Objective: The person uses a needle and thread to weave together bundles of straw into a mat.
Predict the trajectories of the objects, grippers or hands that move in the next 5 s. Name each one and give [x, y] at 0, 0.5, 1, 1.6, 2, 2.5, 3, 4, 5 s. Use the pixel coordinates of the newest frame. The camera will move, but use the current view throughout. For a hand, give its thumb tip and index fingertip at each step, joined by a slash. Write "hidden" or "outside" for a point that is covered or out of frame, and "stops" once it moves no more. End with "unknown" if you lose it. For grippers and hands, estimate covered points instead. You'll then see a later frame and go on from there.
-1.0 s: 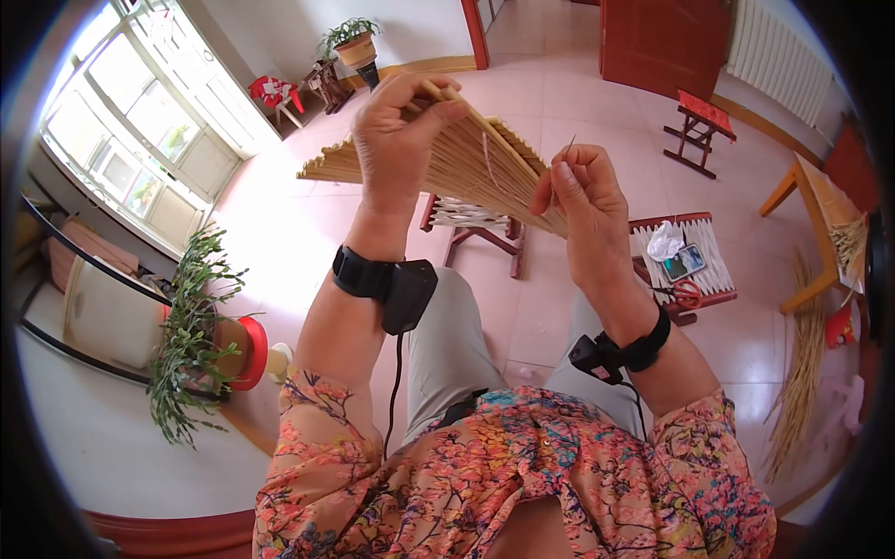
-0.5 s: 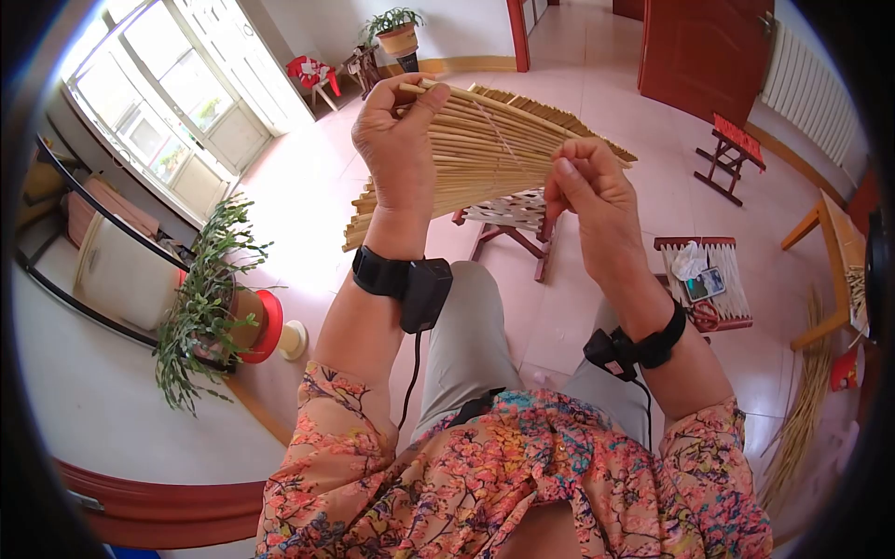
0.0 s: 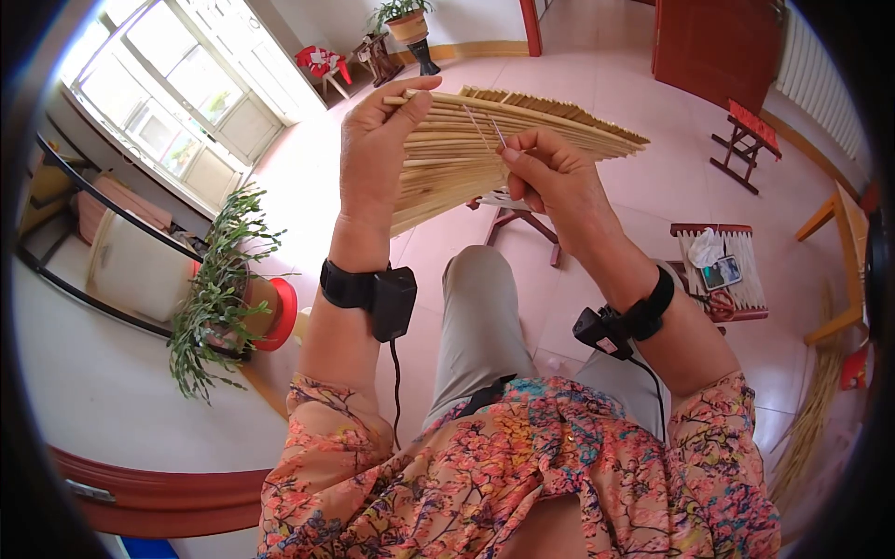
woven straw mat: [482, 148] [485, 141] [481, 143] [477, 145] [475, 146] [473, 146] [474, 147] [477, 149] [524, 250]
needle with thread: [501, 137] [471, 136] [468, 151] [465, 136] [460, 135] [454, 135] [456, 130] [465, 130] [571, 293]
left hand: [430, 89]/[439, 78] [415, 79]/[427, 81] [404, 78]/[416, 81] [402, 83]/[413, 85] [399, 85]/[410, 86] [402, 85]/[412, 86] [405, 85]/[416, 90] [412, 89]/[422, 90] [552, 306]/[523, 247]
right hand: [507, 145]/[508, 153] [479, 143]/[476, 152] [473, 158]/[471, 165] [477, 135]/[475, 142] [471, 132]/[470, 138] [459, 133]/[457, 139] [463, 130]/[461, 140] [470, 130]/[470, 140] [578, 303]/[569, 300]

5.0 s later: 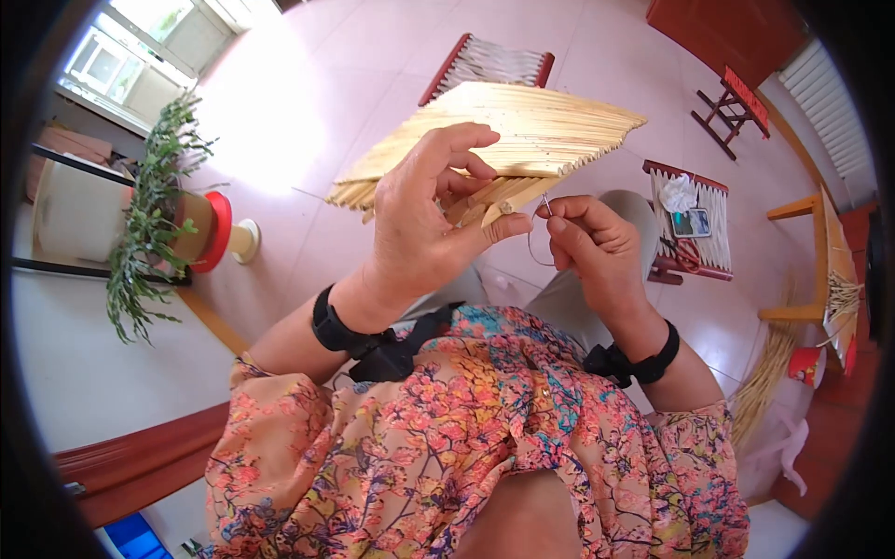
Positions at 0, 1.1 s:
woven straw mat: [496, 140] [471, 126]
left hand: [527, 216]/[495, 137] [487, 152]/[498, 133]
right hand: [554, 218]/[542, 213] [517, 163]/[513, 161]

